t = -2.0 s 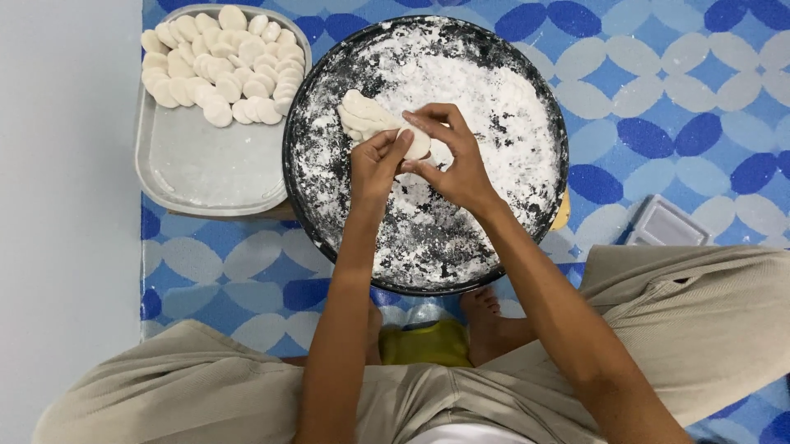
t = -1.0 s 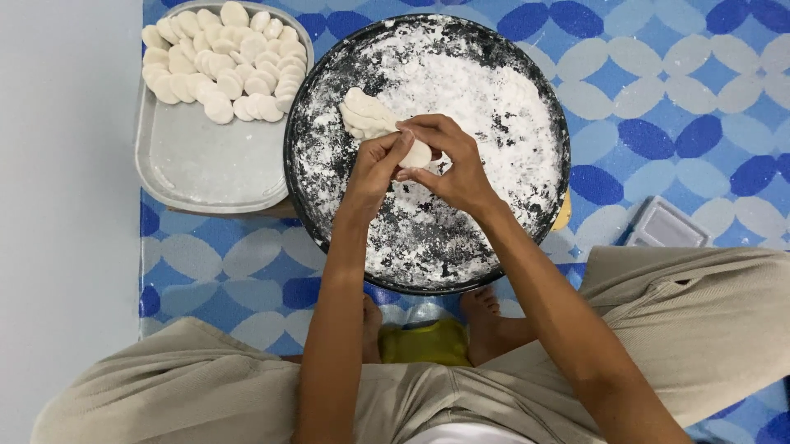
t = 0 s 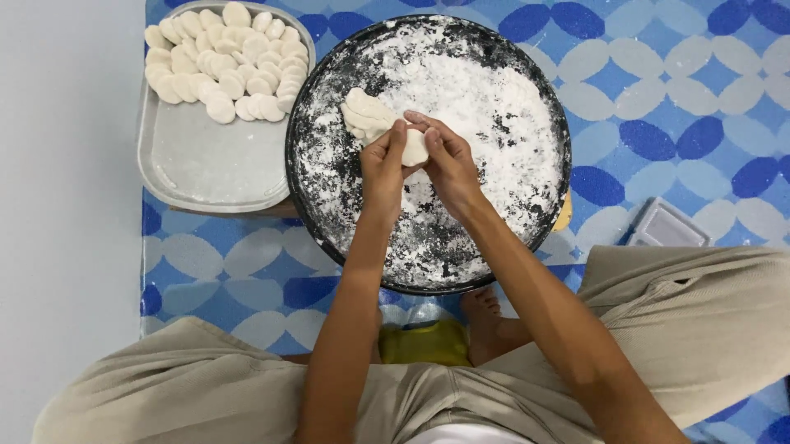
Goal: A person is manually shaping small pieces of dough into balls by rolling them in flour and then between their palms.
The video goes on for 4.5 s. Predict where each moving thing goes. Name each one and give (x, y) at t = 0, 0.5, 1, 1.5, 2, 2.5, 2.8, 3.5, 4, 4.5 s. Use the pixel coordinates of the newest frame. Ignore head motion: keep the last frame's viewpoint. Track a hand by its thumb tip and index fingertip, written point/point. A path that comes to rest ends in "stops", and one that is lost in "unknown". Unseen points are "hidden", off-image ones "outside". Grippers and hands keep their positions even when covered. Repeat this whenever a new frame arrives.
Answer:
small white dough disc: (413, 147) (417, 141) (415, 132) (416, 132) (411, 133) (409, 149) (408, 149) (418, 158) (479, 124) hidden
left hand: (402, 122)/(422, 126) (407, 128)/(429, 112) (418, 134)/(417, 101) (422, 142)/(415, 98) (427, 139)/(417, 99) (396, 135)/(410, 117) (401, 139)/(394, 113) (418, 152)/(421, 157) (409, 149)/(410, 144) (415, 153)/(420, 145)
right hand: (430, 124)/(410, 109) (427, 138)/(396, 122) (425, 144)/(393, 132) (444, 131)/(404, 123) (465, 119)/(418, 106) (441, 132)/(448, 95) (404, 168)/(414, 119) (416, 175)/(410, 136) (468, 143)/(485, 101) (441, 156)/(481, 120)

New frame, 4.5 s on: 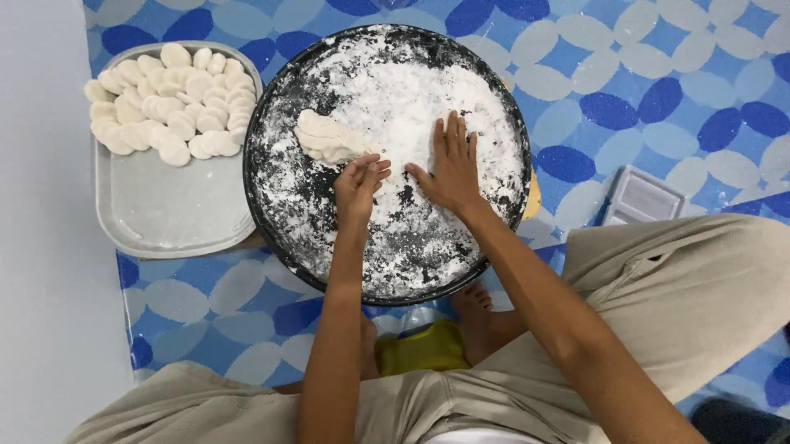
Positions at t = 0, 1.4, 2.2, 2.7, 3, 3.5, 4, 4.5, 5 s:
small white dough disc: hidden (449, 120) (449, 126) (448, 121) (458, 116) (474, 109) (452, 109) stops
left hand: (375, 164)/(379, 156) (354, 178)/(362, 169) (357, 177)/(364, 170) (358, 178)/(363, 171) (356, 179)/(363, 172) (353, 182)/(361, 173) (355, 184)/(363, 173) (356, 185)/(364, 175) (358, 179)/(366, 170)
right hand: (401, 163)/(436, 120) (403, 185)/(414, 137) (412, 182)/(421, 130) (408, 184)/(413, 136) (420, 153)/(420, 121) (457, 106)/(464, 100) (425, 142)/(454, 97) (414, 144)/(430, 108) (412, 153)/(437, 114)

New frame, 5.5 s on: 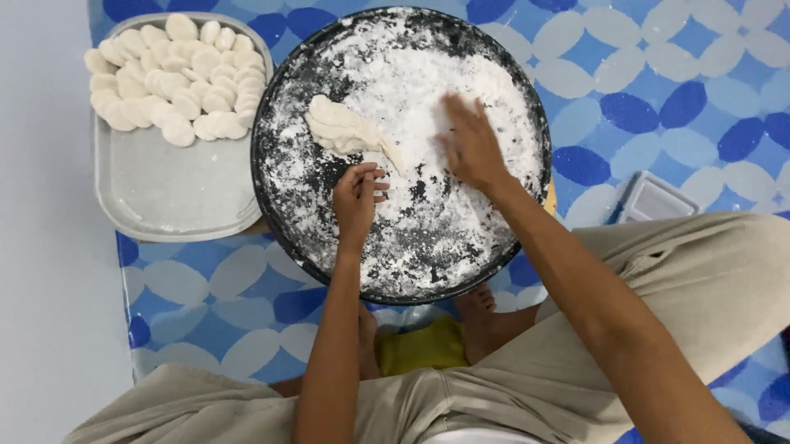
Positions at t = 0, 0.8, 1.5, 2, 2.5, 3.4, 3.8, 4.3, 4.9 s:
small white dough disc: (477, 109) (478, 107) (467, 122) (432, 116) (361, 145) (358, 153) (314, 133) (119, 151) (123, 130)
left hand: (368, 174)/(378, 166) (366, 176)/(377, 167) (366, 177)/(379, 169) (369, 159)/(384, 158) (337, 141)/(350, 138) (348, 160)/(349, 149) (323, 140)/(326, 131) (113, 153)/(110, 154) (111, 139)/(108, 126)
right hand: (432, 133)/(439, 99) (472, 119)/(469, 101) (459, 129)/(465, 120) (427, 123)/(420, 114) (374, 153)/(372, 141) (354, 157)/(357, 147) (352, 152)/(355, 153) (371, 163)/(372, 158) (382, 167)/(379, 163)

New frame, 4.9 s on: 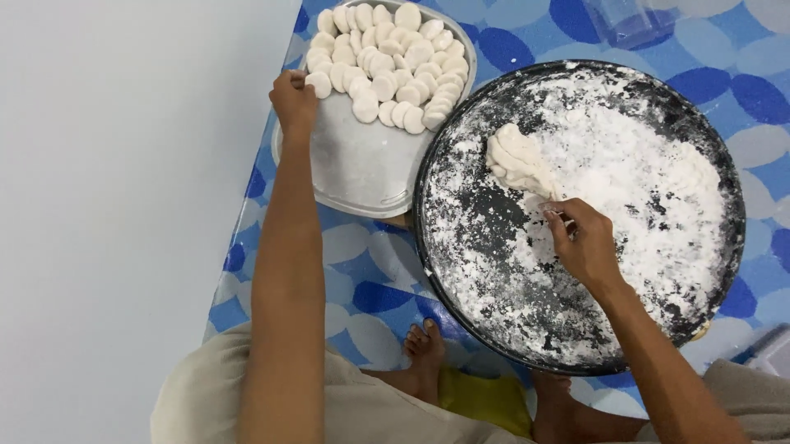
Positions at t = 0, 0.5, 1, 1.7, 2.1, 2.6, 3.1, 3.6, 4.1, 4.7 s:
small white dough ball: hidden hidden hidden hidden (553, 188) (631, 212) (665, 223) (620, 190) (620, 199) (755, 252)
left hand: (305, 89)/(308, 77) (372, 92)/(392, 73) (526, 186)/(553, 158) (518, 185)/(545, 153) (509, 175)/(543, 160) (530, 193)/(555, 148) (690, 246)/(646, 182) (629, 187)/(624, 161) (606, 156)/(645, 187) (611, 165)/(600, 136)
right hand: (548, 214)/(545, 208) (535, 207)/(556, 171) (541, 195)/(554, 176) (532, 171)/(536, 175) (544, 195)/(542, 186) (646, 186)/(622, 182) (660, 194)/(728, 160) (692, 267)/(653, 170) outside/(735, 179) outside/(749, 213)

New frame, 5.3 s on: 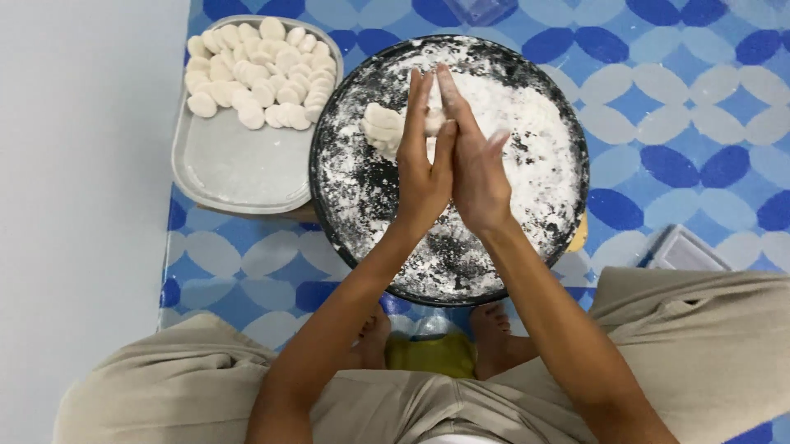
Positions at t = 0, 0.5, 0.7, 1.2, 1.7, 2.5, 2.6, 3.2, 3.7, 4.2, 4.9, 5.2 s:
small white dough ball: (433, 125) (388, 126) (382, 142) (387, 130) (397, 155) (446, 120) (434, 126) (438, 143) (429, 136) (447, 129) (445, 162) (459, 147)
left hand: (449, 121)/(428, 77) (372, 96)/(394, 107) (347, 110)/(395, 134) (404, 136)/(381, 70) (360, 100)/(413, 90) (457, 139)/(453, 109) (453, 137)/(448, 113) (438, 133)/(466, 130) (423, 117)/(450, 119) (438, 122)/(472, 130) (462, 162)/(454, 191) (433, 126)/(469, 149)
right hand: (552, 113)/(454, 72) (517, 119)/(477, 78) (502, 115)/(455, 82) (399, 167)/(377, 106) (392, 160)/(381, 145) (463, 139)/(451, 59) (449, 147)/(436, 75) (426, 138)/(419, 111) (432, 150)/(441, 70) (446, 116)/(486, 61) (424, 172)/(403, 113) (426, 140)/(417, 108)

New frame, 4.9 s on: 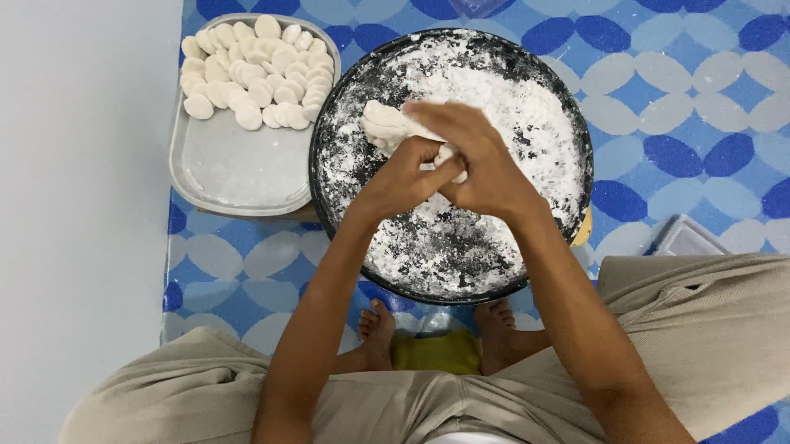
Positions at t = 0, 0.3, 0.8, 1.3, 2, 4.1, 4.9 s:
small white dough ball: (449, 160) (463, 145) (490, 142) (457, 150) (422, 167) (383, 192) (507, 172)
left hand: (467, 160)/(459, 189) (437, 124)/(473, 146) (442, 113)/(442, 88) (449, 137)/(459, 132) (400, 123)/(429, 162) (353, 133)/(321, 78) (519, 178)/(503, 169)
right hand: (427, 171)/(405, 111) (429, 138)/(419, 106) (533, 111)/(482, 150) (479, 123)/(465, 90) (511, 137)/(488, 52) (426, 203)/(410, 130) (639, 90)/(555, 26)

